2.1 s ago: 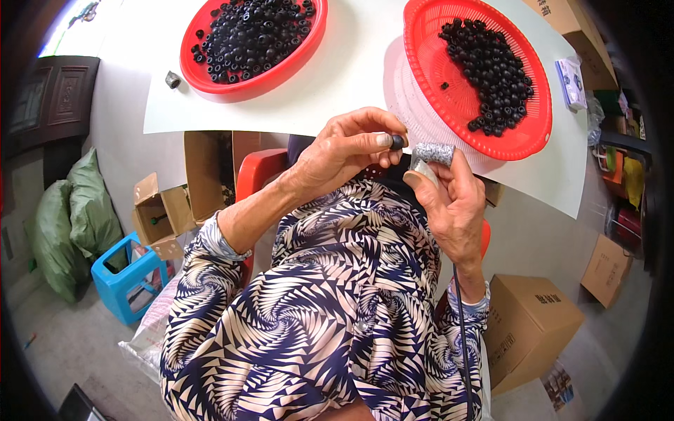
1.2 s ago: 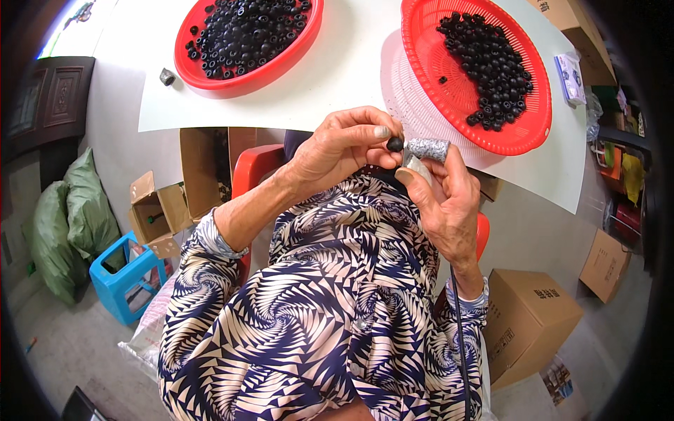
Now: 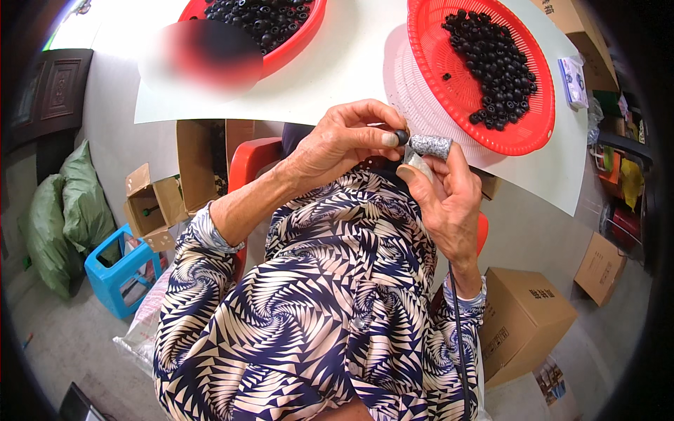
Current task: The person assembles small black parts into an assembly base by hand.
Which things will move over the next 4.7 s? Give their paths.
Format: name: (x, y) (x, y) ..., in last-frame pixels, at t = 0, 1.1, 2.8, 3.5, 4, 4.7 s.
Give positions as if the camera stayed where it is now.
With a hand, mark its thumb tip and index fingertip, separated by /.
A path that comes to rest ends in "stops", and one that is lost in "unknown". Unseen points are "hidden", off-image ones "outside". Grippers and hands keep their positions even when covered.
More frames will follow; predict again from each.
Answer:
small metal trimming blade: (416, 161) (412, 162) (415, 161) (414, 161) (414, 161) (430, 158)
left hand: (391, 141)/(401, 129) (388, 151)/(395, 135) (390, 145)/(398, 137) (390, 154)/(397, 138) (390, 158)/(397, 142) (395, 148)/(402, 148)

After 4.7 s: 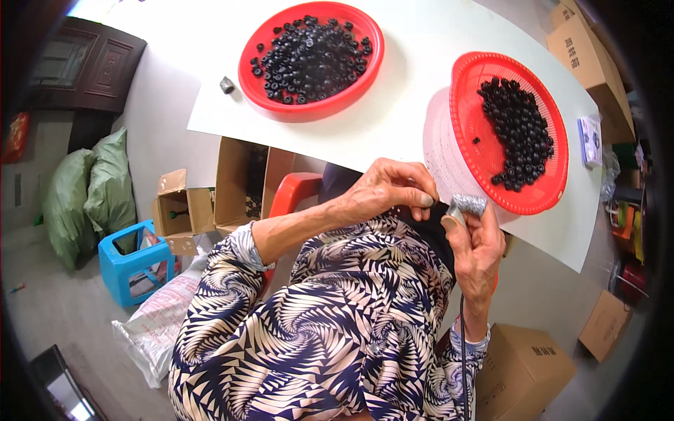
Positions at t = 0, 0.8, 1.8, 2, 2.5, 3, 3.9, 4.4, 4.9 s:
small black plastic cap: hidden hidden (465, 172) (433, 179) (433, 184) (435, 189) stops
small metal trimming blade: (455, 214) (446, 230) (433, 226) (436, 215) (441, 214) (458, 213) (446, 206) stops
left hand: (426, 201)/(432, 202) (420, 55)/(426, 48) (466, 171)/(461, 160) (425, 169)/(438, 167) (426, 180)/(439, 173) (431, 188)/(440, 183) (425, 195)/(438, 180) (425, 197)/(436, 189) (421, 195)/(431, 183)
right hand: (449, 217)/(459, 212) (432, 237)/(453, 228) (420, 233)/(436, 218) (427, 223)/(441, 212) (432, 220)/(444, 213) (450, 218)/(460, 209) (434, 211)/(451, 203) (432, 213)/(453, 207) (428, 216)/(451, 203)

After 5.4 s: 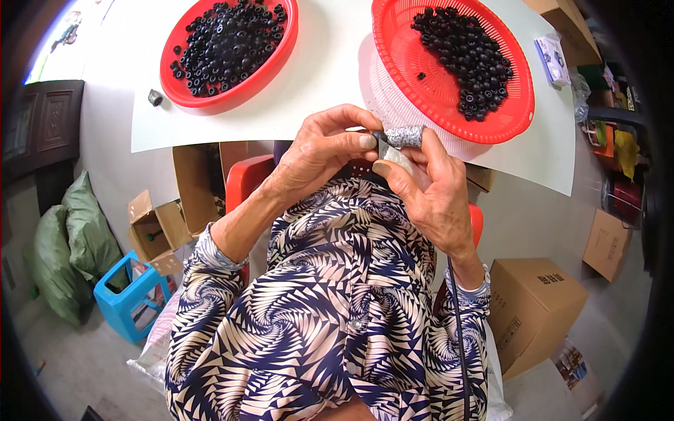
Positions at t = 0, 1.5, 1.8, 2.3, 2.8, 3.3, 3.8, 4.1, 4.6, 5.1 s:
small black plastic cap: (379, 139) (378, 140) (379, 140) (378, 141) (378, 138) (375, 131) (297, 73) (258, 20) hidden hidden
small metal trimming blade: (394, 157) (393, 157) (395, 157) (393, 156) (397, 150) (399, 144) (402, 152) (402, 161) (385, 177) (390, 170)
left hand: (366, 144)/(375, 127) (366, 147)/(373, 131) (367, 147)/(374, 129) (368, 147)/(372, 132) (371, 142)/(378, 124) (368, 131)/(378, 121) (291, 77)/(293, 71) (249, 19)/(243, 15) (455, 65)/(466, 64) (434, 55)/(445, 47)
right hand: (380, 167)/(404, 150) (378, 167)/(400, 153) (379, 167)/(403, 153) (379, 166)/(402, 153) (387, 156)/(401, 157) (399, 153)/(406, 152) (394, 161)/(412, 162) (393, 168)/(408, 161) (367, 186)/(389, 171) (373, 182)/(392, 164)

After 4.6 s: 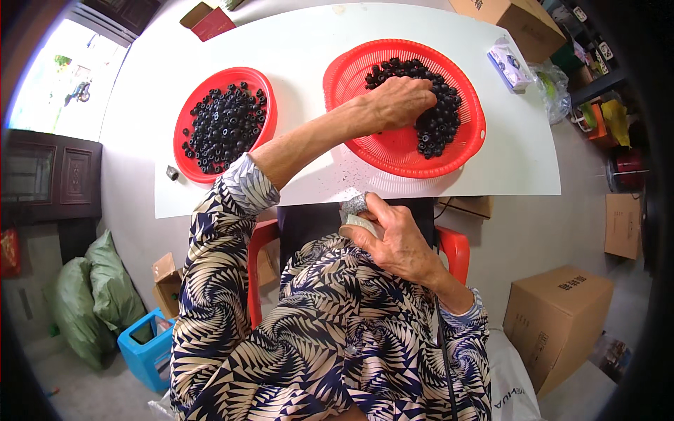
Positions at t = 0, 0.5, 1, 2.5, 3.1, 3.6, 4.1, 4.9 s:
small black plastic cap: hidden (389, 104) (341, 170) (350, 184) (354, 189) stops
small metal trimming blade: (359, 222) (362, 216) (377, 197) (379, 194) (367, 204) stops
left hand: (414, 109)/(424, 104) (378, 110)/(388, 99) (331, 172)/(343, 159) (342, 188)/(351, 175) (345, 193)/(354, 180) (346, 197)/(355, 182) stops
right hand: (343, 232)/(363, 217) (348, 228)/(364, 211) (367, 203)/(381, 197) (372, 201)/(384, 192) (357, 212)/(376, 198) stops

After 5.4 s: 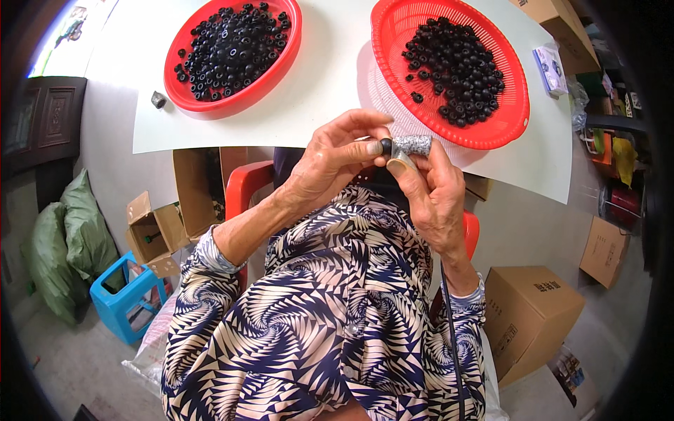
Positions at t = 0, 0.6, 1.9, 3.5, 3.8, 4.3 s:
small metal trimming blade: (401, 158) (415, 154) (399, 166) (402, 162) stops
right hand: (391, 163)/(407, 161) (407, 158)/(418, 160) (384, 175)/(411, 169) (392, 169)/(410, 169) stops

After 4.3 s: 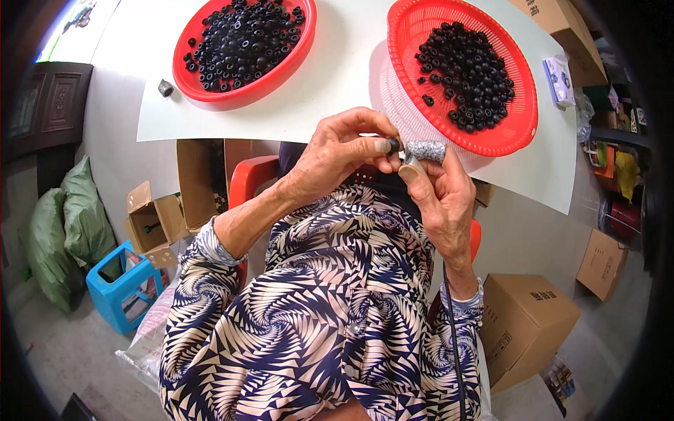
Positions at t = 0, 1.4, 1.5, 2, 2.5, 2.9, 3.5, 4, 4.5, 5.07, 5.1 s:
small black plastic cap: (393, 146) (397, 147) (397, 147) (397, 147) (398, 148) (398, 148) (394, 150) (394, 144) (388, 136) (334, 84) (319, 71)
small metal trimming blade: (411, 161) (408, 166) (408, 166) (408, 165) (408, 165) (408, 165) (406, 164) (420, 159) (423, 160) (430, 165) (429, 164)
right hand: (405, 168)/(421, 171) (392, 172)/(419, 169) (393, 172)/(420, 169) (392, 171)/(420, 168) (391, 170)/(420, 167) (393, 171)/(420, 170) (392, 169)/(416, 166) (412, 165)/(426, 158) (415, 166)/(429, 162) (424, 169)/(434, 158) (426, 169)/(435, 159)

